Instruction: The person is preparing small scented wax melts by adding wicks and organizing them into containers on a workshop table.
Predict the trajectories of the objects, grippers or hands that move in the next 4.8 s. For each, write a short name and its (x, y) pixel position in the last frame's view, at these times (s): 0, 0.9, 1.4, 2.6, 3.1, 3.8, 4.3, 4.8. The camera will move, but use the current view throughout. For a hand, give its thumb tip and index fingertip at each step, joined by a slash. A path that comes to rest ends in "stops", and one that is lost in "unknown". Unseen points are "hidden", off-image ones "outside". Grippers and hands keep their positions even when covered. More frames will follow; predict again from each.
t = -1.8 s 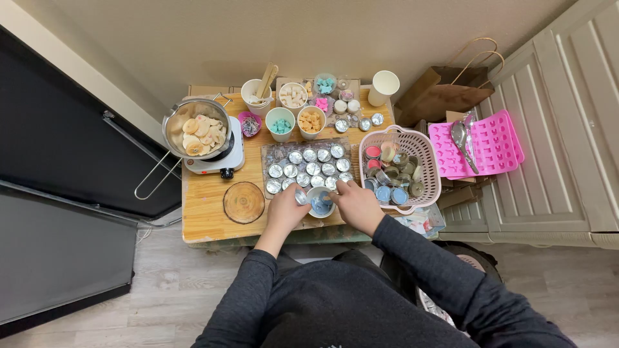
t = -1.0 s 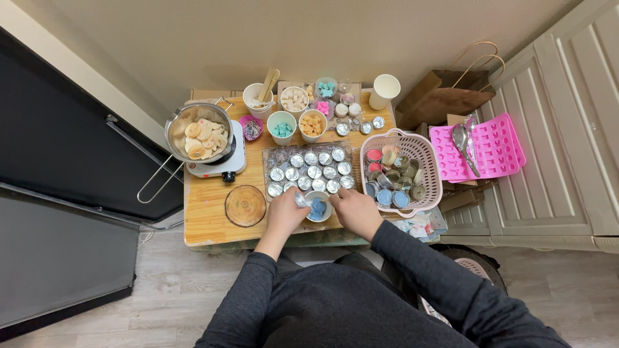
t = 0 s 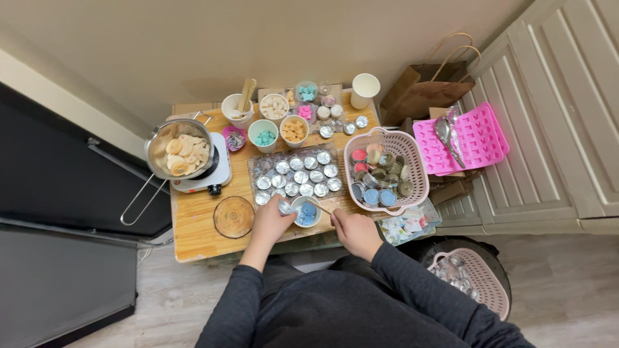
wooden craft stick: (322, 208) (417, 205) (419, 207) (352, 181) (305, 200) (309, 219) (303, 221) (308, 222)
empty silver tealight tin: (285, 207) (378, 178) (377, 180) hidden hidden hidden hidden hidden
tealight tin with blue wax: hidden hidden hidden (343, 195) (290, 202) (298, 209) (296, 214) (301, 215)
left hand: (296, 213)/(285, 205) (386, 190)/(376, 165) (387, 191)/(384, 166) (349, 211)/(348, 188) (310, 210)/(304, 198) (306, 213)/(304, 202) (300, 218)/(301, 208) (306, 220)/(309, 205)
right hand: (332, 218)/(336, 222) (418, 221)/(407, 228) (420, 221)/(409, 227) (361, 193)/(355, 206) (321, 203)/(324, 218) (319, 223)/(321, 226) (312, 223)/(316, 226) (319, 222)/(322, 225)

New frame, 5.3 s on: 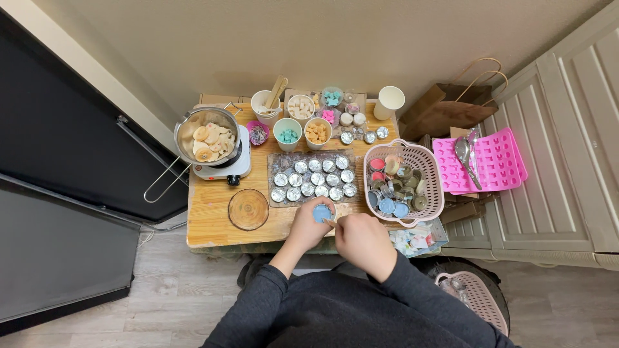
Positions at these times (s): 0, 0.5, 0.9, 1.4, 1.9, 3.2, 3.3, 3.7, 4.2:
left hand: (334, 223)/(331, 214) (329, 224)/(328, 214) (326, 223)/(327, 212) (320, 195)/(327, 206) (317, 198)/(324, 211) (312, 196)/(325, 212) (318, 194)/(320, 211) (317, 193)/(325, 207) (312, 200)/(322, 214)
right hand: (339, 227)/(344, 234) (335, 230)/(340, 236) (331, 226)/(337, 232) (337, 223)/(340, 225) (332, 226)/(336, 229) (327, 224)/(331, 228) (329, 221)/(332, 224) (330, 220)/(333, 224) (324, 226)/(328, 231)

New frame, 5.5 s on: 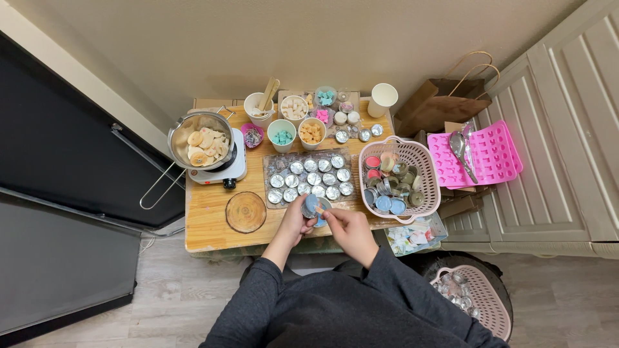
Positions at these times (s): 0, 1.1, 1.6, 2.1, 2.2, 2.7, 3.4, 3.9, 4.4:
wooden craft stick: (320, 210) (332, 216) (333, 215) (333, 214) (333, 215) (332, 212) (332, 203) stops
tealight tin with blue wax: (310, 205) (323, 209) (324, 208) (327, 207) (326, 207) (322, 205) stops
left hand: (303, 194)/(317, 206) (323, 216)/(320, 205) (323, 214)/(323, 199) (321, 220)/(325, 203) (320, 220)/(324, 204) (318, 216)/(320, 206) (309, 204)/(321, 191) (324, 220)/(330, 191) (321, 218)/(328, 191)
right hand: (327, 215)/(325, 213) (334, 218)/(339, 217) (334, 218)/(339, 217) (334, 217)/(341, 218) (334, 217)/(341, 219) (336, 215)/(342, 217) (340, 210)/(341, 208) stops

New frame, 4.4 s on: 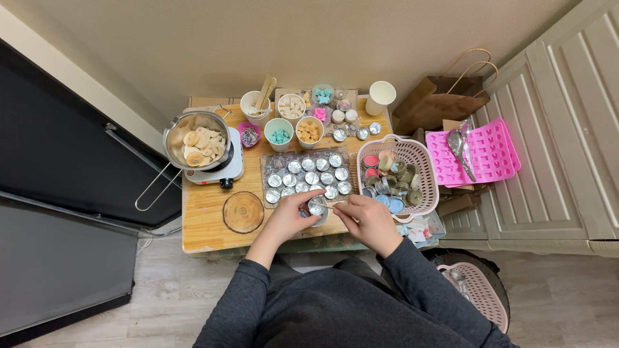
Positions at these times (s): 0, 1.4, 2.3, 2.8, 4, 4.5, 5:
wooden craft stick: (329, 207) (316, 212) (325, 209) (334, 216) (360, 191) (378, 187) (406, 180)
tealight tin with blue wax: (316, 206) (299, 204) (299, 203) (295, 201) (335, 200) (375, 199) (404, 191)
left hand: (318, 218)/(325, 191) (307, 216)/(303, 192) (309, 214)/(305, 193) (305, 210)/(301, 192) (338, 218)/(340, 189) (362, 216)/(367, 193) (359, 199)/(363, 201)
right hand: (336, 213)/(337, 208) (325, 221)/(319, 212) (336, 217)/(342, 216) (342, 229)/(338, 222) (351, 204)/(351, 206) (376, 201)/(376, 202) (404, 192)/(408, 194)

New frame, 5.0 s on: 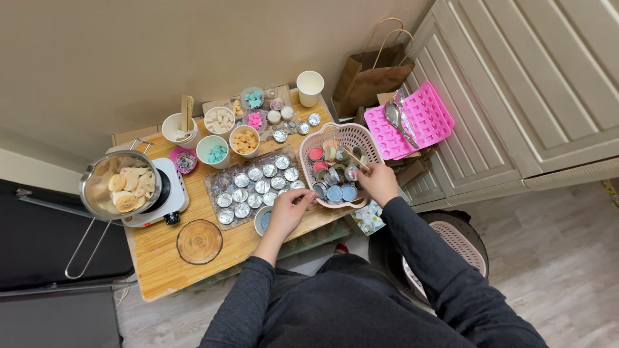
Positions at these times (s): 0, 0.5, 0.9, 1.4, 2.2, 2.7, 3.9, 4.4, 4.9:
wooden craft stick: (356, 160) (345, 164) (355, 175) (357, 174) (284, 193) (277, 223) stops
tealight tin with blue wax: (352, 174) (337, 170) stops
tealight tin with blue wax: (320, 190) (318, 190) (319, 189) (302, 189) (268, 211) (264, 215) (272, 219) stops
left hand: (313, 195)/(317, 195) (320, 196)/(316, 186) (325, 196)/(320, 183) (310, 196)/(305, 185) (288, 216)/(275, 202) (275, 219)/(271, 208) (282, 223)/(279, 214) stops
right hand: (357, 173)/(363, 173) (344, 174)/(351, 177) (350, 185)/(362, 189) (361, 186)/(367, 187) (286, 198)/(295, 202) (290, 228)/(288, 223) (293, 228)/(293, 228) (290, 229)/(292, 230) (286, 228)/(290, 232)

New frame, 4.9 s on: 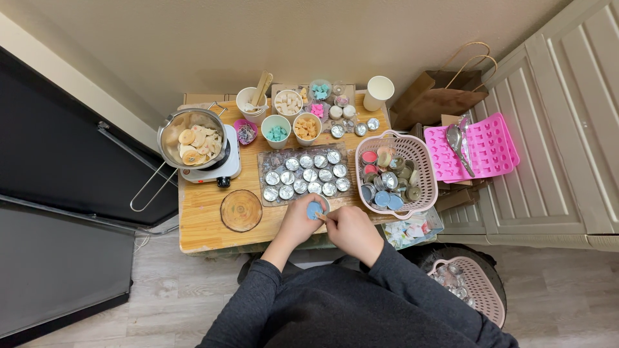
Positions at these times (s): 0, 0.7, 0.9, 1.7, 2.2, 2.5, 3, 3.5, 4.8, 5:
left hand: (324, 218)/(324, 208) (319, 219)/(319, 209) (317, 219)/(318, 209) (315, 217)/(318, 207) (314, 219)/(312, 201) (313, 217)/(312, 203) (330, 224)/(319, 205) stops
right hand: (329, 221)/(332, 226) (322, 224)/(326, 229) (320, 226)/(326, 229) (319, 221)/(326, 226) (334, 211)/(333, 223) (338, 212)/(338, 219) (335, 214)/(333, 226) (326, 217)/(327, 220) stops

